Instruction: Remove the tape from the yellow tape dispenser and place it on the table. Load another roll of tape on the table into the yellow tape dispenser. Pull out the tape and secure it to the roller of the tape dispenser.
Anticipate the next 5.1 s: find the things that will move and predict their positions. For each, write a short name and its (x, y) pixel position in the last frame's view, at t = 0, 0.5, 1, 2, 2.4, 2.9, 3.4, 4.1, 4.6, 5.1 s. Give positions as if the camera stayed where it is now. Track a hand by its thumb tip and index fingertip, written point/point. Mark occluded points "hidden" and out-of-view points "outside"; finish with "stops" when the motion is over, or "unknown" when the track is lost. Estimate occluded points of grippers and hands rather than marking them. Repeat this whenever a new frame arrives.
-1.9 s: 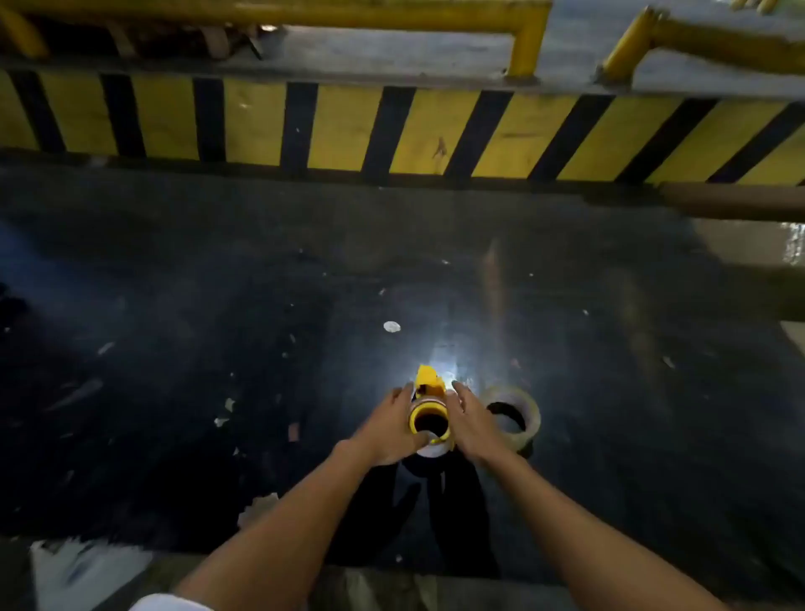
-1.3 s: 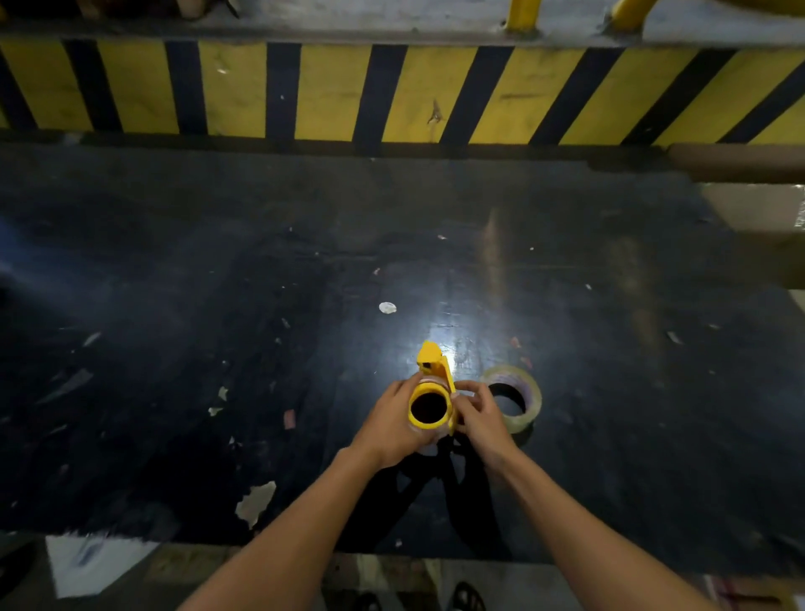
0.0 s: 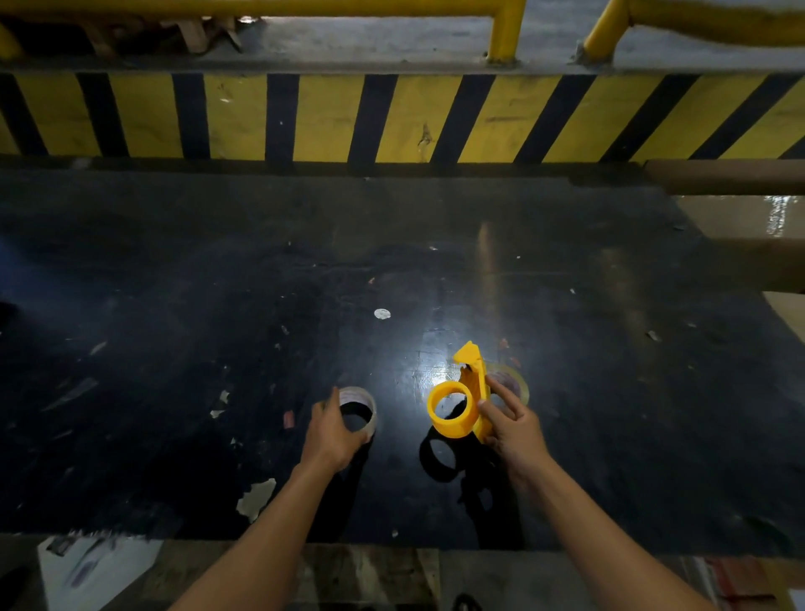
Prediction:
yellow tape dispenser: (467, 396) (506, 395) (585, 395) (539, 389) (521, 388) (517, 377) (530, 363) (485, 347) (490, 362) (498, 370)
thick clear tape roll: (504, 388) (504, 388) (516, 385) (524, 386) (513, 391) (514, 390) (523, 372) (500, 375) (512, 400) (519, 413)
left hand: (372, 427)/(331, 385) (382, 420)/(338, 376) (521, 418)/(518, 365) (531, 408)/(508, 355) (525, 407)/(500, 354) (501, 385)/(485, 340) (488, 353)/(470, 312) (495, 395)/(470, 322) (507, 420)/(481, 331) (520, 417)/(495, 335)
right hand: (477, 400)/(482, 376) (518, 403)/(522, 381) (600, 400)/(608, 383) (544, 400)/(548, 376) (527, 397)/(530, 374) (529, 389)/(530, 368) (526, 384)/(537, 360) (514, 349)/(502, 337) (495, 336)/(500, 340) (511, 320)/(516, 329)

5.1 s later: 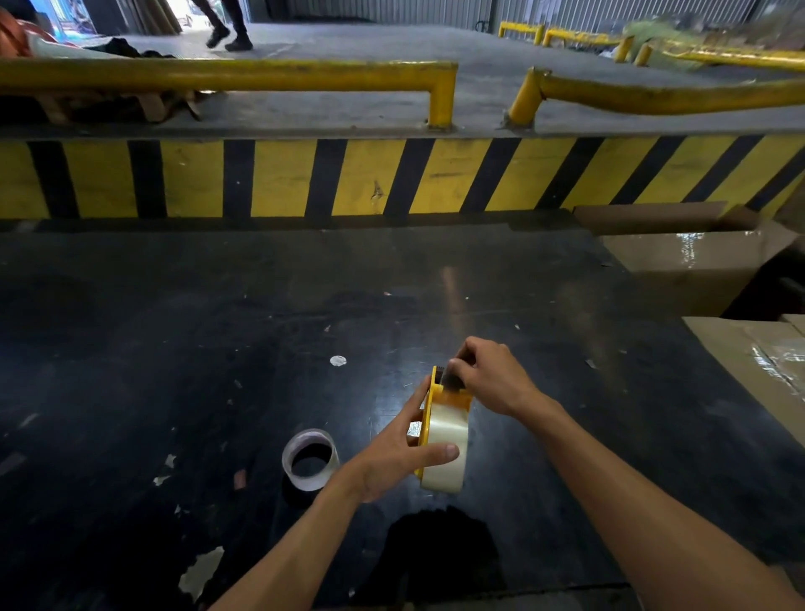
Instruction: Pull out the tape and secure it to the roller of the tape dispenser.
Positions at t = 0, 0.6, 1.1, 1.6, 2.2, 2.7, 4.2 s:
yellow tape dispenser: (439, 408) (441, 422) (444, 419) (454, 424) (443, 397) (461, 400) (439, 406)
thick clear tape roll: (444, 447) (446, 462) (445, 460) (449, 467) (432, 434) (439, 417) hidden
left hand: (460, 452)/(436, 374) (461, 467)/(444, 385) (458, 466)/(439, 382) (462, 485)/(447, 386) (443, 450)/(420, 369) (407, 401)/(405, 353) (429, 416)/(423, 360)
right hand: (449, 359)/(454, 367) (450, 366)/(459, 375) (452, 357)/(459, 365) (457, 373)/(458, 385) (463, 399)/(445, 386) (454, 425)/(468, 373) (445, 336)/(445, 340)

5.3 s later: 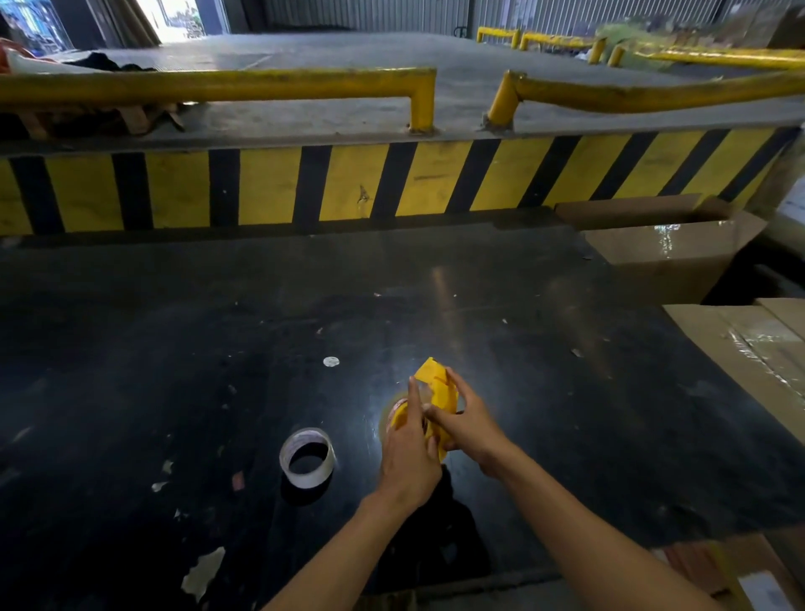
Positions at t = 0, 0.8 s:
yellow tape dispenser: (433, 401) (426, 447)
thick clear tape roll: (401, 421) (416, 465)
left hand: (432, 433)/(403, 372) (425, 490)/(414, 444)
right hand: (419, 401)/(444, 363) (432, 444)/(433, 411)

